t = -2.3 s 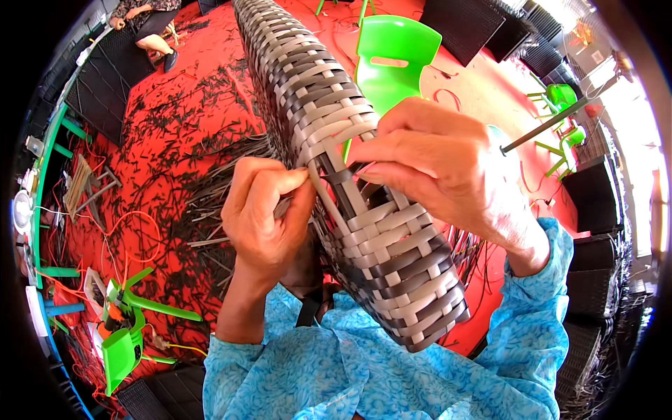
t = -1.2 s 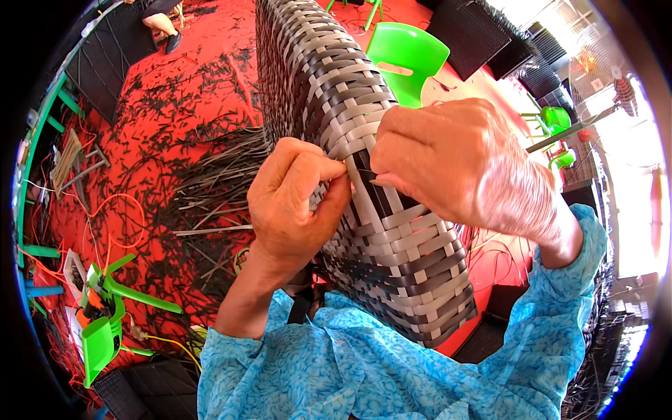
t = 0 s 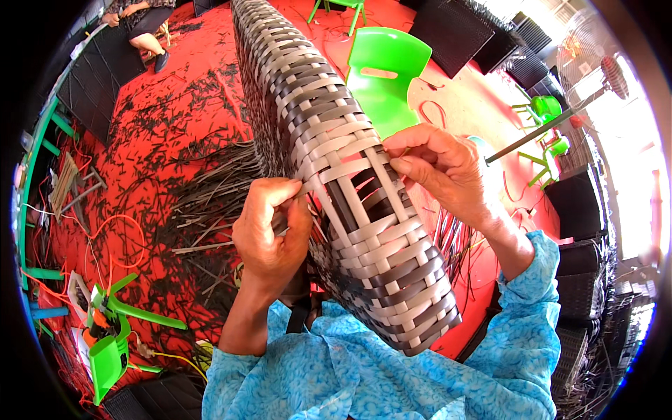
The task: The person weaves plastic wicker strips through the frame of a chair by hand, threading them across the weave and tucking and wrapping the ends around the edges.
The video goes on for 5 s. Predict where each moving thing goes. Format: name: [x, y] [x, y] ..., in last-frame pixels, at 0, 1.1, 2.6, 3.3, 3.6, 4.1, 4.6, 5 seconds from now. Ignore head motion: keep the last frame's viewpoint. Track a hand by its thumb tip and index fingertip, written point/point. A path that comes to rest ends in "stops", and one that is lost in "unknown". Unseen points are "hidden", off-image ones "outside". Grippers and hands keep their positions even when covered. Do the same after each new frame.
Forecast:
gray and brown woven wicker chair: [331, 168] [303, 209] [301, 206] [301, 205] [296, 193] [296, 183] [295, 171] [303, 189]
light gray plastic wicker strip: [341, 171] [295, 214] [274, 252] [302, 216] [301, 217] [303, 221] [315, 199] [307, 206]
left hand: [300, 196]/[293, 184] [288, 218]/[286, 214] [322, 240]/[317, 228] [292, 221]/[287, 222] [294, 226]/[289, 227] [292, 230]/[286, 231] [316, 215]/[300, 204] [296, 217]/[284, 210]
right hand: [394, 161]/[385, 145] [360, 195]/[358, 174] [366, 192]/[352, 173] [370, 192]/[355, 171] [372, 180]/[349, 156] [379, 163]/[360, 149] [371, 167]/[353, 150] [374, 162]/[359, 145]

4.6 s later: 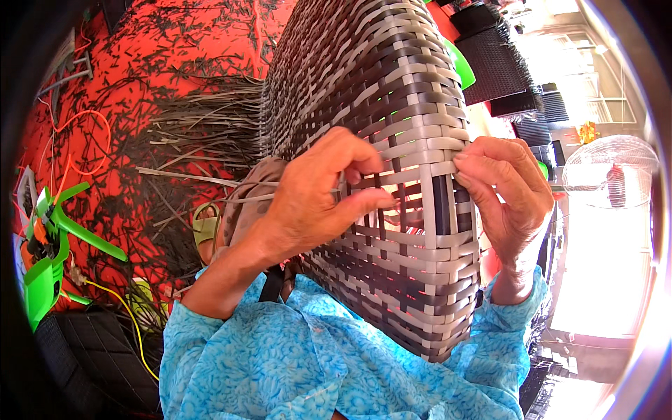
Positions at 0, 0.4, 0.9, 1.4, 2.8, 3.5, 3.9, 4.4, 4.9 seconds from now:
gray and brown woven wicker chair: [383, 142] [382, 164] [370, 159] [378, 156] [376, 105] [360, 124] [305, 144] [299, 135] [305, 113]
light gray plastic wicker strip: [383, 178] [352, 177] [316, 194] [306, 187] [353, 146] [324, 152] hidden hidden hidden
long gray plastic wicker strip: hidden hidden hidden hidden hidden [354, 204] [295, 205] [277, 219] [322, 191]
left hand: [374, 194]/[366, 176] [335, 184]/[324, 172] [308, 202]/[307, 187] [295, 191]/[286, 184] [326, 179]/[350, 130] [316, 194]/[300, 152] [239, 160]/[228, 145] [218, 155]/[224, 139] [218, 160]/[222, 146]
right hand: [460, 177]/[466, 160] [463, 175]/[467, 157] [470, 181]/[476, 162] [459, 181]/[464, 158] [357, 185]/[372, 153] [336, 201]/[351, 155] [302, 205]/[302, 184] [275, 202]/[250, 201] [329, 189]/[316, 197]

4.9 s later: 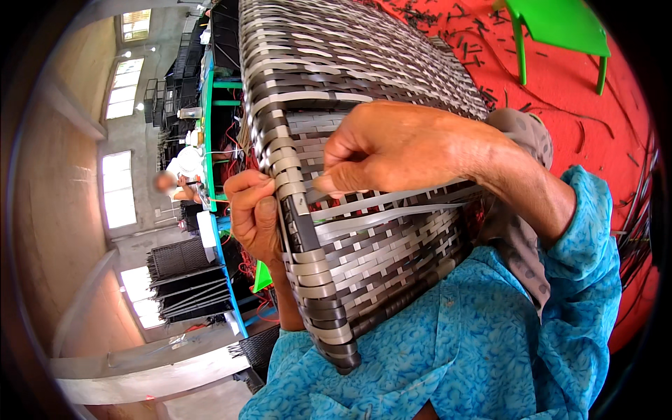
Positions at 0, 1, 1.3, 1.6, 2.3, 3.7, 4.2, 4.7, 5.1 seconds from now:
gray and brown woven wicker chair: [341, 121] [301, 85] [338, 150] [335, 153] [334, 151] [342, 160] [343, 157] [343, 158] [338, 160]
long gray plastic wicker strip: [317, 194] [298, 180] [390, 174] [423, 209] [444, 268] [414, 359] [401, 362] [396, 370] [386, 370]
left hand: [266, 196]/[271, 187] [279, 190]/[274, 188] [259, 196]/[267, 188] [250, 195]/[265, 186] [251, 209]/[263, 195] [239, 206]/[258, 192] stops
right hand: [323, 190]/[357, 189] [297, 200]/[311, 166] [532, 110]/[527, 99] [600, 163]/[599, 158] [604, 253]/[602, 243] [627, 225]/[627, 212] [544, 172]/[534, 160] [509, 182]/[509, 170] [473, 204]/[476, 196]

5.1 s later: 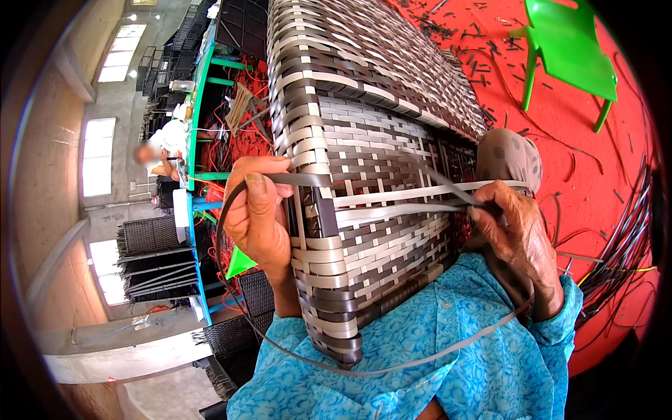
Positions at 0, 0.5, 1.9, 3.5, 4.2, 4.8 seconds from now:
gray and brown woven wicker chair: [368, 147] [367, 146] [355, 148] [357, 131] [353, 122] [357, 120]
long gray plastic wicker strip: [394, 370] [388, 371] [415, 111] [421, 195] stops
left hand: [249, 177]/[274, 165] [248, 177]/[275, 165] [295, 215]/[314, 197] [271, 242]/[307, 204] stops
right hand: [477, 212]/[481, 205] [452, 221]/[442, 204] [533, 213]/[522, 191] [492, 167]/[485, 151] [487, 166]/[482, 159] [485, 171]/[481, 162]

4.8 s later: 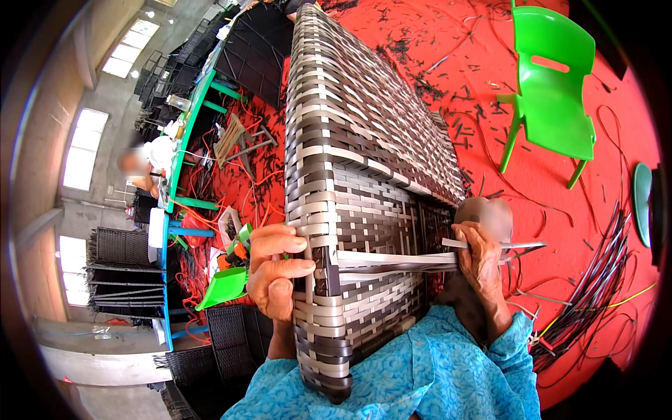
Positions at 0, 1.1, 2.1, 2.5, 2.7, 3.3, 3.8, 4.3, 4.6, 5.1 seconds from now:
gray and brown woven wicker chair: [362, 194] [373, 180] [373, 189] [375, 185] [376, 184] [379, 180] [375, 191] [370, 216] [372, 221] [357, 223]
long gray plastic wicker strip: [399, 259] [384, 264] [380, 257] [380, 259] [380, 259] [382, 262] [381, 259] [381, 251] [384, 252] [382, 229]
left hand: [279, 292]/[310, 265] [292, 190]/[303, 156] [296, 185]/[301, 149] [295, 190]/[300, 153] [292, 191]/[299, 155] [282, 101]/[287, 87] [293, 143]/[309, 142] [288, 296]/[312, 264] [306, 286]/[314, 261] [288, 270]/[308, 262]
right hand: [461, 236]/[458, 228] [451, 233]/[446, 224] [447, 234]/[445, 225] [448, 234]/[445, 226] [448, 236]/[445, 226] [446, 236]/[443, 227] [447, 239]/[444, 226] [444, 231]/[443, 224] [437, 235]/[441, 219] [345, 271]/[335, 277]

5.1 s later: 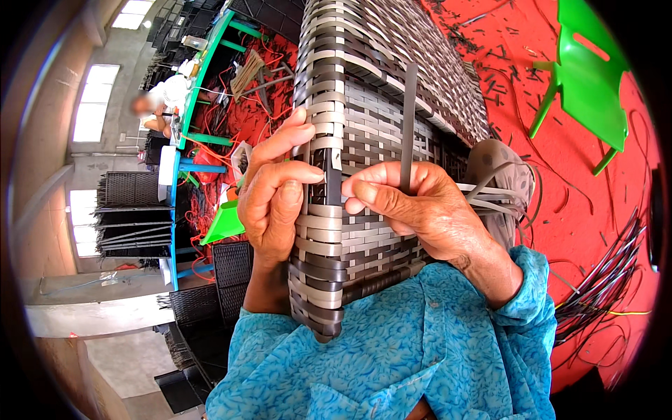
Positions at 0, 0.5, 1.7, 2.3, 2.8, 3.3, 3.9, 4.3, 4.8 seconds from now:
gray and brown woven wicker chair: [378, 131] [358, 138] [372, 127] [372, 127] [353, 121] [355, 123] [377, 120] [390, 113] [399, 99]
long gray plastic wicker strip: [407, 142] [395, 141] [399, 166] [406, 109] [366, 150] [369, 256] [286, 320] [386, 334] [419, 322]
left hand: [290, 179]/[316, 174] [300, 181]/[323, 174] [285, 173]/[319, 166] [283, 174]/[313, 161] [306, 170]/[307, 141] [307, 161]/[312, 151] [279, 160]/[297, 153] [275, 167]/[292, 161] [271, 170]/[288, 163]
right hand: [358, 186]/[345, 195] [353, 174]/[352, 188] [369, 170]/[364, 162] [373, 169]/[376, 175] [380, 153]/[376, 125] [390, 127]/[391, 77] [479, 151]/[481, 140] [473, 164]/[474, 158] unknown

